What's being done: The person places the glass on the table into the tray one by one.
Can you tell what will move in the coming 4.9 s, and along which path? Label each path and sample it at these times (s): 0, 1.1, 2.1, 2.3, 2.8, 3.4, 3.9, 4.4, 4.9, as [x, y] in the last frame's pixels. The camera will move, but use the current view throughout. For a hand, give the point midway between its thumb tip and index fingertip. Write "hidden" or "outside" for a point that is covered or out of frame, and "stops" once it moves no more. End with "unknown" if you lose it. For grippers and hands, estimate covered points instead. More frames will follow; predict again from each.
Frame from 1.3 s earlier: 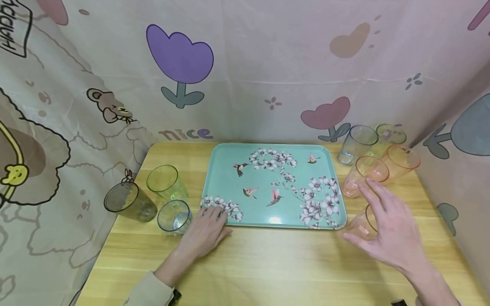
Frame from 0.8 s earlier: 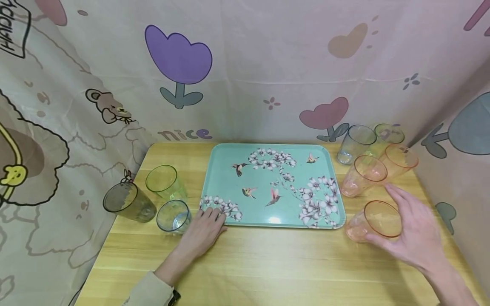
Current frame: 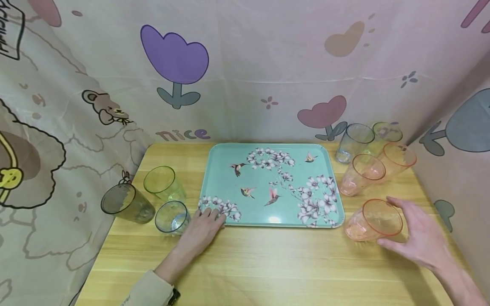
translucent pink glass: [373, 222] [373, 221] [368, 222] [367, 221] [364, 217] [346, 208] [329, 201] [317, 188] [307, 177]
right hand: [381, 222] [369, 232] [366, 233] [366, 233] [361, 225] [347, 217] [333, 207] [318, 196] [304, 184]

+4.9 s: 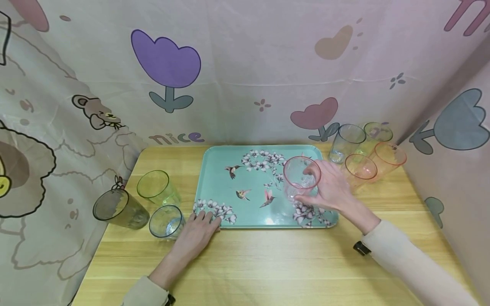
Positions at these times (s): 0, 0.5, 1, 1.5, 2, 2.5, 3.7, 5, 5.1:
translucent pink glass: [300, 178] [290, 169] [284, 159] [277, 153] [270, 151] [267, 151] [252, 151] stops
right hand: [298, 185] [285, 175] [280, 163] [272, 158] [268, 157] [267, 156] [249, 154] stops

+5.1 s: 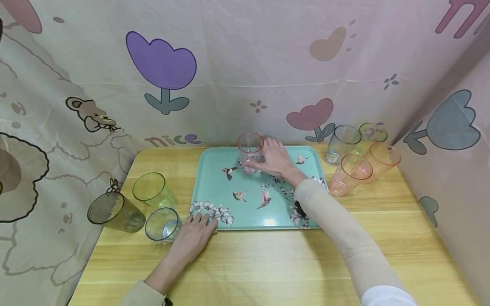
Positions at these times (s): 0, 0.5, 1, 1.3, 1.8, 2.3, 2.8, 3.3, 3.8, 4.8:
right hand: [248, 155] [253, 149] [263, 140] [271, 138] [285, 142] [305, 154] [330, 165] [358, 170] [366, 179] [356, 185]

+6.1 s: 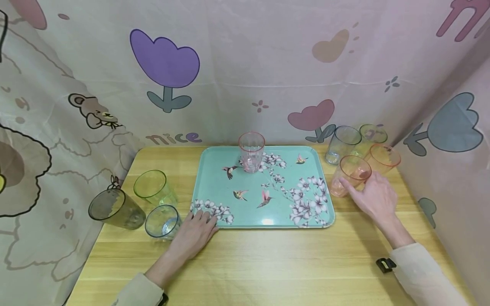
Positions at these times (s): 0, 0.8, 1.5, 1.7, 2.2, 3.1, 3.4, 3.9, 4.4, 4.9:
translucent pink glass: [349, 175] [353, 179] [347, 178] [344, 177] [337, 175] [315, 167] [309, 165] [301, 159] [292, 154] [285, 151]
right hand: [353, 181] [356, 185] [351, 185] [348, 184] [340, 182] [317, 170] [309, 167] [300, 160] [291, 155] [285, 152]

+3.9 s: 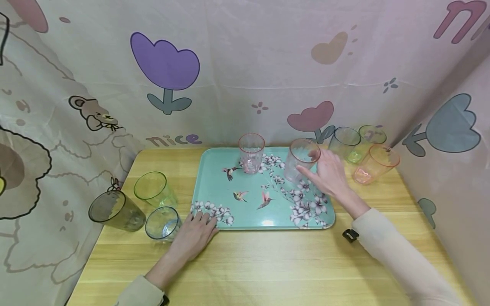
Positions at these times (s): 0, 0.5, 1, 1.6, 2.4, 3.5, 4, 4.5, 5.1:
translucent pink glass: [301, 160] [292, 154] [285, 151] stops
right hand: [300, 161] [291, 156] [285, 153] [283, 152] [283, 153] [296, 140] [314, 141] [340, 145] [378, 153]

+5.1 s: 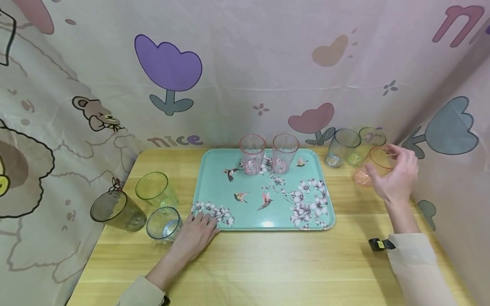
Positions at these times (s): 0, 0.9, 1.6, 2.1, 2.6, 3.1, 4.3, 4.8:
translucent orange-pink glass: [375, 165] [375, 165] [375, 165] [376, 165] [376, 165] [376, 165] [369, 166] [363, 165]
right hand: [378, 154] [391, 163] [384, 172] [378, 170] [378, 171] [376, 172] [371, 173] [363, 170]

